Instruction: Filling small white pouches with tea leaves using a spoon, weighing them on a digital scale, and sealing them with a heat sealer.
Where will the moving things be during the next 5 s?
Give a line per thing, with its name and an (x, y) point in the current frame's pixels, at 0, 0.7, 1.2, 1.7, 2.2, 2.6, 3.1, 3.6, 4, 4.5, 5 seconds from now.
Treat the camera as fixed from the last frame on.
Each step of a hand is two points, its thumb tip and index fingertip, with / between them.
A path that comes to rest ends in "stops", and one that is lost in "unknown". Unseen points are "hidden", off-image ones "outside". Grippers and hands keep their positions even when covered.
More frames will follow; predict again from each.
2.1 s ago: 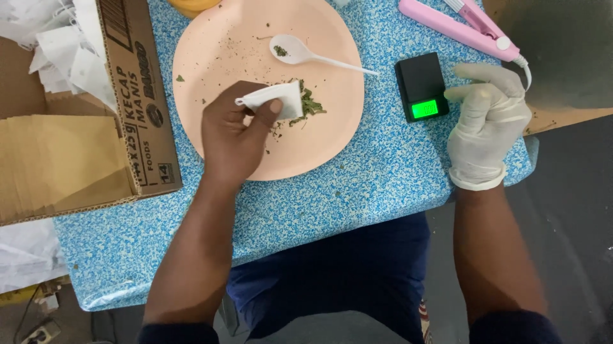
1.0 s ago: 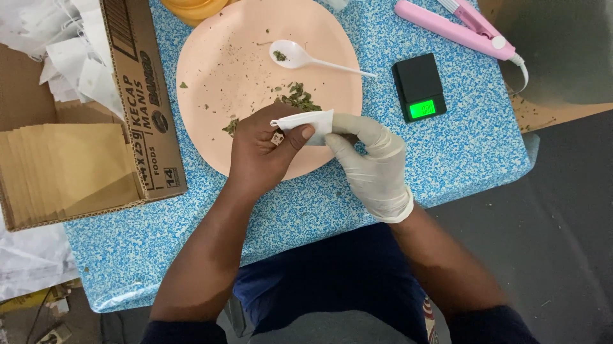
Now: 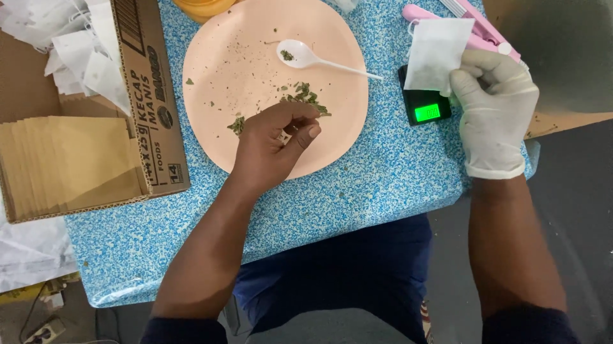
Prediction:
white tea pouch: (437, 55) (429, 65) (425, 67) stops
right hand: (451, 72)/(459, 59) (454, 74)/(446, 66) (448, 75)/(448, 63) (465, 67)/(462, 58) (467, 68)/(460, 60) (466, 67)/(459, 60) stops

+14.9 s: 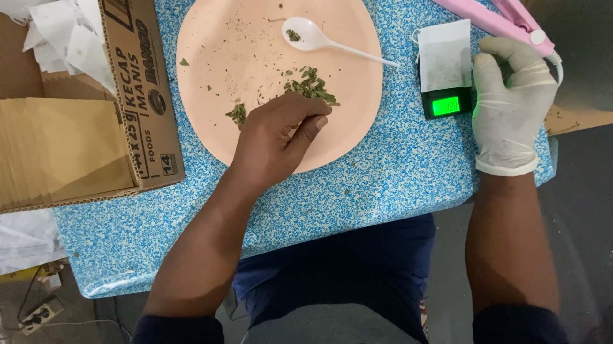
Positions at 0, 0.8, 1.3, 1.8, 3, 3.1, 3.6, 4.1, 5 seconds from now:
white tea pouch: (445, 56) (452, 52) (305, 82) (262, 73) (280, 94) (278, 96) (285, 101) stops
pink heat sealer: (497, 17) (497, 17) (497, 17) (458, 3) (329, 88) (314, 89) (312, 95) (312, 91) (304, 95)
left hand: (320, 120)/(328, 110) (315, 118)/(323, 110) (291, 106)/(283, 65) (252, 80)/(255, 71) (273, 91)/(279, 78) (270, 90)/(276, 79) (277, 93)/(283, 78) (278, 94)/(285, 79) (276, 94)/(284, 86)
right hand: (482, 55)/(479, 47) (481, 32)/(472, 24) (334, 77)/(338, 62) outside (336, 107)/(347, 25) (327, 111)/(347, 28) (322, 102)/(331, 52) (327, 101)/(331, 53) (323, 98)/(321, 61)

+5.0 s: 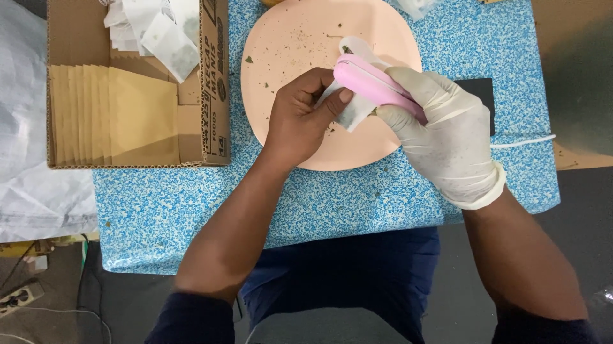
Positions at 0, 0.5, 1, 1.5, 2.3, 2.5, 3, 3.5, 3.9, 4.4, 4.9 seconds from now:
white tea pouch: (351, 101) (355, 99) (356, 95) (355, 95) (356, 94) (356, 94) (356, 94) (355, 93) (355, 92) (358, 89) (360, 88)
pink heat sealer: (392, 91) (393, 92) (395, 90) (397, 87) (398, 88) (398, 88) (398, 89) (396, 88) (396, 87) (447, 52) (529, 51)
left hand: (346, 93)/(351, 88) (348, 95)/(351, 87) (354, 102)/(351, 89) (355, 103)/(353, 91) (356, 103)/(354, 94) (356, 102)/(355, 93) (355, 101)/(353, 97) (354, 101)/(353, 94) (353, 99)/(353, 94) (349, 96)/(350, 92) (349, 95)/(352, 91)
right hand: (384, 102)/(389, 71) (384, 100)/(398, 72) (384, 99)/(400, 71) (385, 99)/(403, 68) (386, 99)/(403, 68) (386, 99)/(402, 70) (386, 99)/(402, 70) (384, 100)/(402, 70) (385, 99)/(403, 69) (426, 63)/(436, 34) (513, 57)/(530, 43)

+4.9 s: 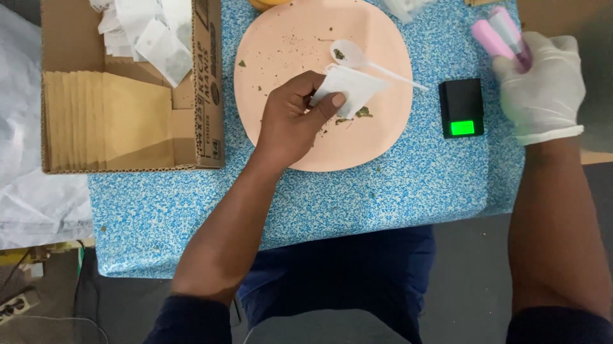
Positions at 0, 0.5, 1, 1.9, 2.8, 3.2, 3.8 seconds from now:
white tea pouch: (349, 91) (347, 91) (348, 90) (326, 96) (285, 156) (278, 162) (302, 169)
pink heat sealer: (514, 52) (504, 58) (509, 67) stops
left hand: (339, 97)/(342, 93) (339, 98)/(340, 93) (339, 96)/(338, 94) (326, 88)/(324, 85) (282, 148)/(284, 139) (280, 152)/(275, 133) (315, 93)/(308, 68)
right hand: (499, 58)/(516, 45) (473, 48)/(507, 59) (448, 61)/(444, 50) (340, 107)/(339, 95) (362, 93)/(353, 84) (361, 95)/(355, 83) (455, 45)/(445, 31)

